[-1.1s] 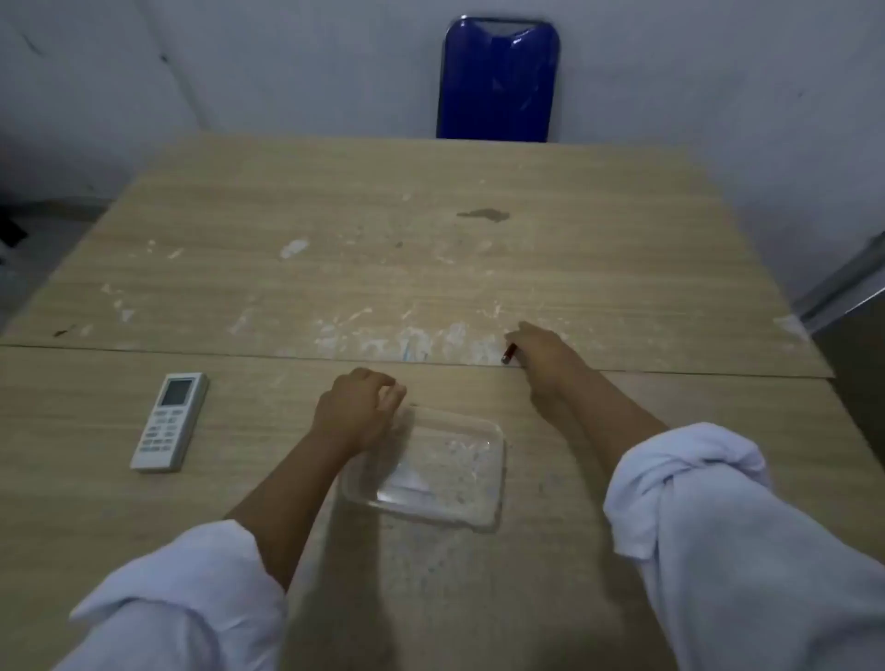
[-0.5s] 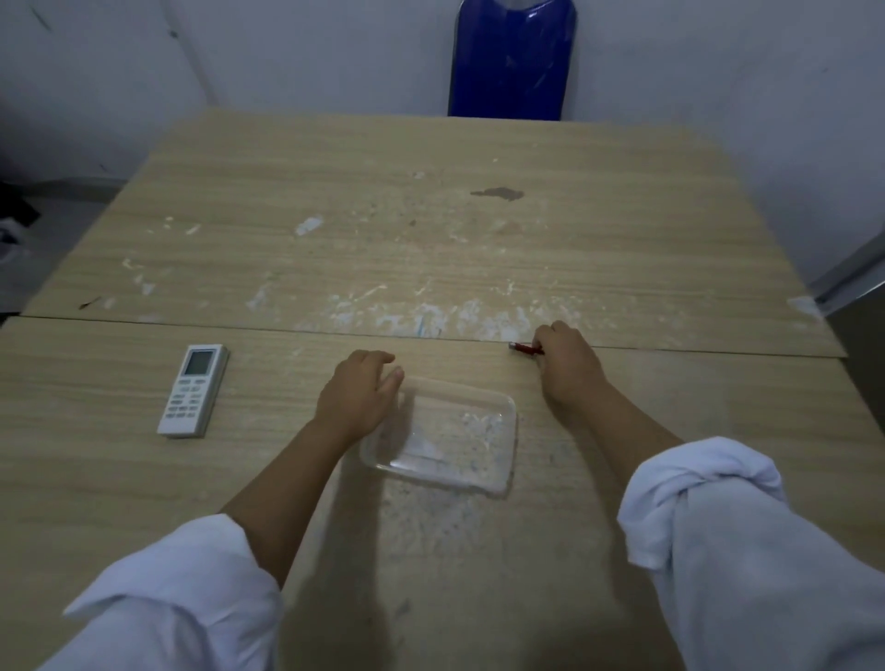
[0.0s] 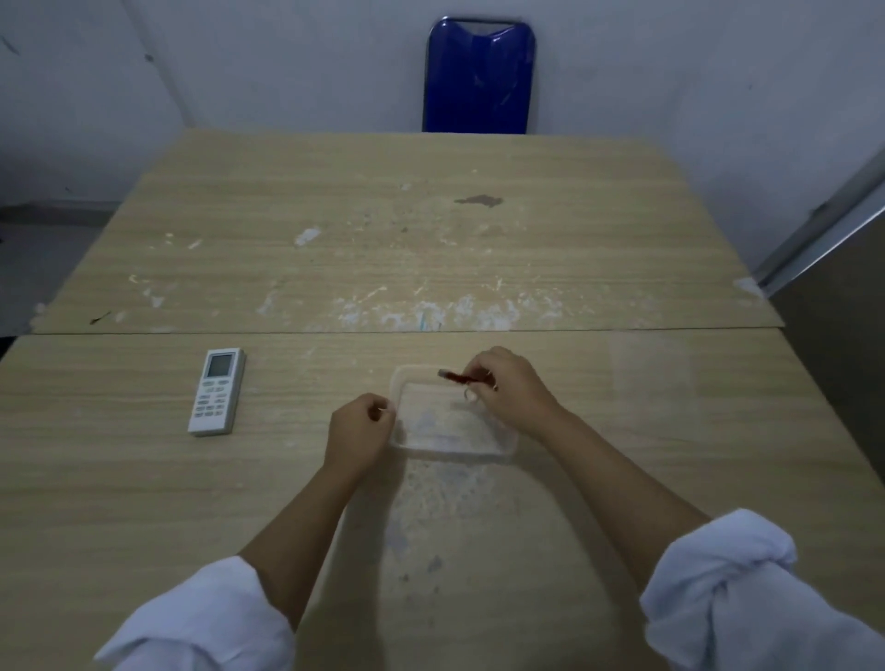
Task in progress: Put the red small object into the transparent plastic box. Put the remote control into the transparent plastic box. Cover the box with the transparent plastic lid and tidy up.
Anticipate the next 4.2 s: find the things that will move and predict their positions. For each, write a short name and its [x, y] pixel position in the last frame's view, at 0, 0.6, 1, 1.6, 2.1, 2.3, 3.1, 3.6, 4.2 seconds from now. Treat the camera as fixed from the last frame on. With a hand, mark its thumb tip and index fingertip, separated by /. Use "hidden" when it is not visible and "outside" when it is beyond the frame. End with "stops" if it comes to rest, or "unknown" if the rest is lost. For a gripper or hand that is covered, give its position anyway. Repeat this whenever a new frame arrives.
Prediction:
small red keychain flashlight: [460, 378] [441, 444] stops
white remote control: [217, 392] [217, 392] [216, 384] [315, 363] [450, 399] [453, 400] [447, 403] stops
transparent plastic lid: [654, 374] [654, 374] [654, 374] [654, 374] [654, 374] [654, 374] [654, 374] [656, 386] [600, 372]
left hand: [389, 408]/[391, 407] [358, 408]/[361, 403] [247, 393]/[217, 368] [326, 379]/[311, 353] [433, 408]/[451, 377] [451, 413]/[456, 378] [434, 398]/[431, 372] [418, 413]/[402, 381] [433, 385]/[422, 363]
right hand: [473, 380]/[465, 373] [455, 418]/[456, 416] [509, 410]/[522, 382] [520, 404]/[518, 396] [518, 402]/[511, 395] [517, 401]/[511, 393] [607, 390]/[613, 382] [647, 413]/[699, 413] [627, 367]/[625, 372]

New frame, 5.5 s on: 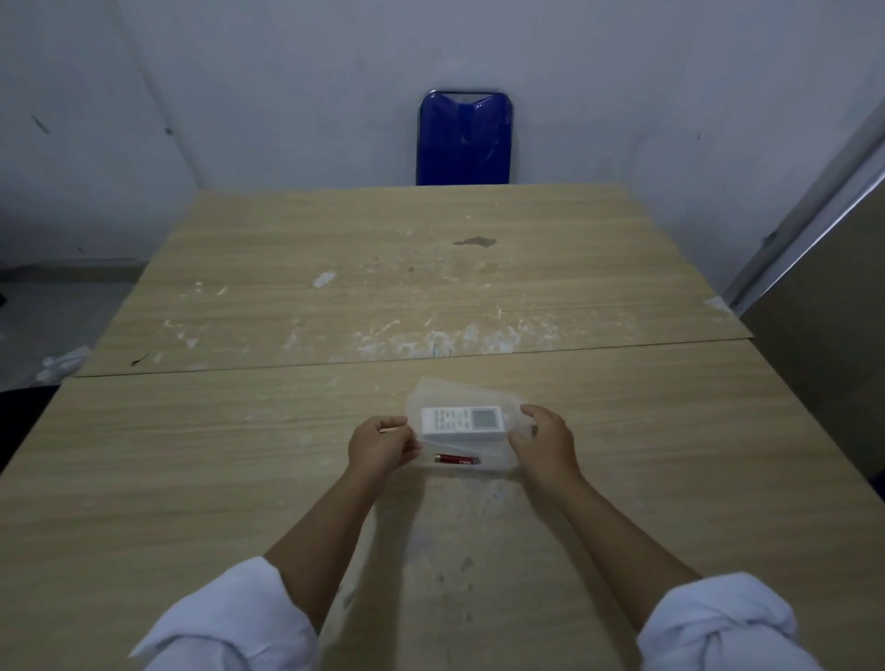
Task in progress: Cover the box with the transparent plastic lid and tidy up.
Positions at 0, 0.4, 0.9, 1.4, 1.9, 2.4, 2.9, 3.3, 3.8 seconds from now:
small red keychain flashlight: [458, 458] [458, 458] [458, 458] [458, 458] [458, 458] [457, 459] [373, 446] [269, 427] [242, 416]
white remote control: [462, 421] [462, 421] [462, 421] [462, 421] [462, 421] [463, 421] [371, 412] [248, 402] [206, 411]
transparent plastic box: [465, 433] [465, 433] [465, 433] [465, 433] [465, 433] [462, 435] [373, 423] [253, 411] [215, 412]
transparent plastic lid: [466, 422] [463, 425] [459, 425] [463, 430] [462, 430] [462, 430] [372, 418] [252, 407] [213, 407]
left hand: [408, 438]/[406, 428] [406, 442]/[401, 434] [420, 425]/[396, 391] [442, 429]/[424, 389] [441, 432]/[426, 391] [407, 414]/[395, 399] [308, 422]/[308, 427] [195, 443]/[201, 446] [198, 455]/[209, 461]
right hand: [514, 433]/[524, 407] [511, 432]/[517, 411] [498, 414]/[506, 385] [484, 423]/[501, 390] [484, 425]/[502, 392] [526, 434]/[523, 436] [435, 414]/[435, 397] [306, 402]/[316, 379] [247, 430]/[256, 400]

